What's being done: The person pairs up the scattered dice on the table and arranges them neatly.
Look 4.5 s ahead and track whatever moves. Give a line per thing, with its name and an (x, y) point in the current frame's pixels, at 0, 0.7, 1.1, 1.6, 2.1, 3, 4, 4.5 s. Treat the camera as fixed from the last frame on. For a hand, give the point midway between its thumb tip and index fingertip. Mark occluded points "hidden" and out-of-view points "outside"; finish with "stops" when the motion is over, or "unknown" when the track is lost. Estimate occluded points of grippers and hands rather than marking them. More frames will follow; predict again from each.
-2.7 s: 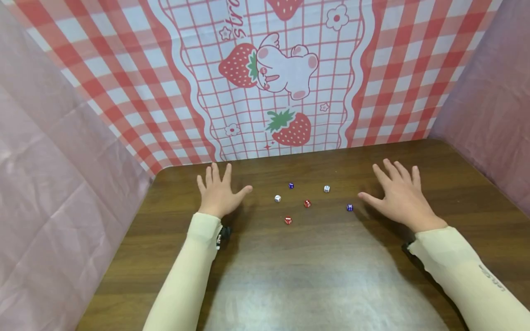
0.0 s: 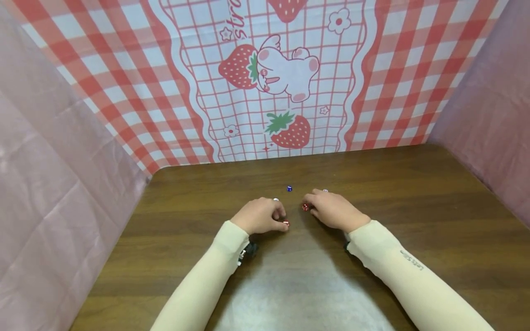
red die: (306, 207) (305, 205) (304, 206) (305, 206) (307, 210) (319, 215) (328, 221) (328, 222)
right hand: (311, 208) (309, 207) (308, 207) (310, 208) (312, 211) (322, 217) (333, 224) (333, 224)

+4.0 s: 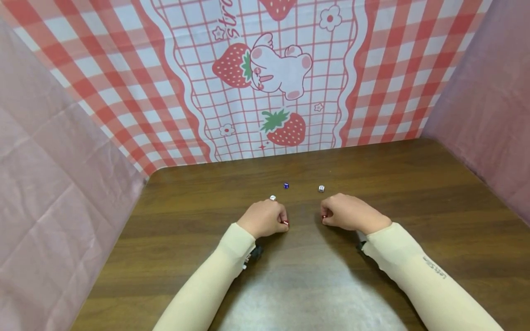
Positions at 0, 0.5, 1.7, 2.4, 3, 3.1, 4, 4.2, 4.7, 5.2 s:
red die: (286, 223) (286, 223) (285, 227) (286, 231) (285, 231) (285, 230) (286, 231) (288, 236) (291, 236) (294, 239)
red die: (324, 217) (324, 218) (327, 221) (328, 225) (328, 225) (328, 224) (332, 230) (333, 232) stops
left hand: (291, 226) (292, 226) (291, 230) (289, 234) (289, 233) (289, 233) (290, 234) (291, 239) (295, 239) (297, 242)
right hand: (329, 219) (329, 219) (333, 222) (334, 225) (335, 225) (335, 225) (338, 230) (340, 232) stops

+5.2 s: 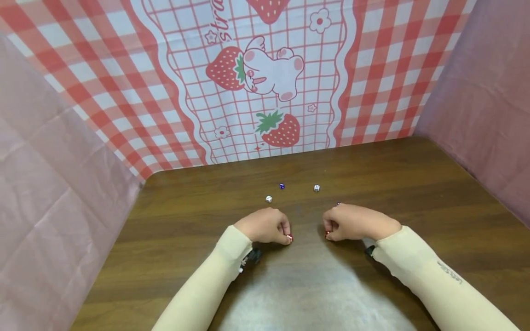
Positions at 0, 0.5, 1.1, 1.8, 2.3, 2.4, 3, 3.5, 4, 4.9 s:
red die: (290, 238) (291, 239) (293, 238) (293, 239) (293, 239) (293, 239) (293, 240) (295, 241) (296, 242) (302, 245)
red die: (328, 234) (327, 237) (323, 235) (322, 234) (322, 235) (321, 235) (322, 236) (319, 240) (319, 241) (315, 245)
left hand: (293, 241) (293, 241) (296, 240) (296, 241) (295, 241) (295, 241) (295, 241) (297, 242) (299, 243) (305, 248)
right hand: (335, 234) (335, 236) (330, 236) (328, 236) (329, 237) (329, 236) (329, 237) (328, 240) (328, 240) (323, 246)

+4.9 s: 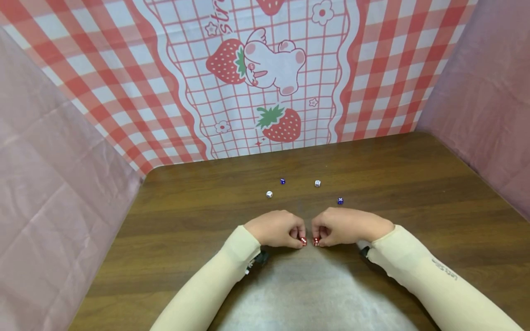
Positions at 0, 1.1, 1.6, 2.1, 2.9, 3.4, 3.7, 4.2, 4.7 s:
left hand: (306, 243) (310, 245) (309, 246) (309, 245) (289, 211) (280, 199) (277, 191) (275, 192) (275, 195)
right hand: (324, 241) (319, 243) (319, 243) (322, 243) (336, 208) (338, 200) (338, 192) (332, 183) (323, 185)

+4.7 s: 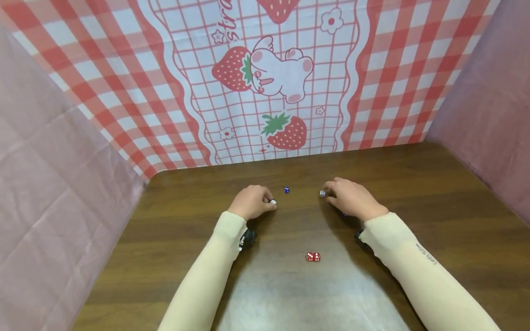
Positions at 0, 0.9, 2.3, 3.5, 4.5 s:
white die: (273, 202) (276, 208) (275, 212) (277, 212) (281, 214)
white die: (322, 193) (326, 201) (328, 203) (328, 206) (328, 211)
left hand: (279, 204) (282, 209) (281, 214) (284, 214) (286, 216)
right hand: (329, 195) (330, 201) (332, 204) (332, 205) (336, 210)

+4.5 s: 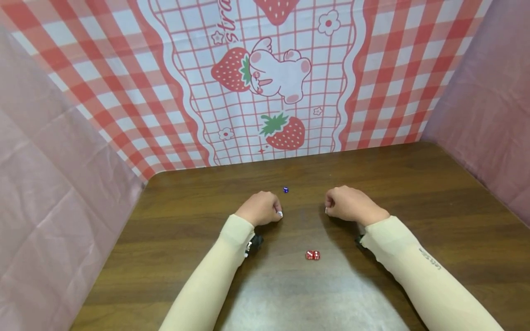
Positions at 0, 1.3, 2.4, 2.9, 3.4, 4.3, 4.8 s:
white die: (280, 213) (284, 216) (290, 220) (291, 220) (295, 220) (301, 220) (302, 220)
white die: (326, 210) (325, 213) (323, 216) (321, 217) (314, 219) (308, 220) (307, 220)
left hand: (285, 215) (289, 217) (295, 222) (295, 221) (299, 222) (304, 222) (306, 222)
right hand: (334, 209) (335, 212) (329, 216) (327, 217) (320, 219) (313, 221) (313, 221)

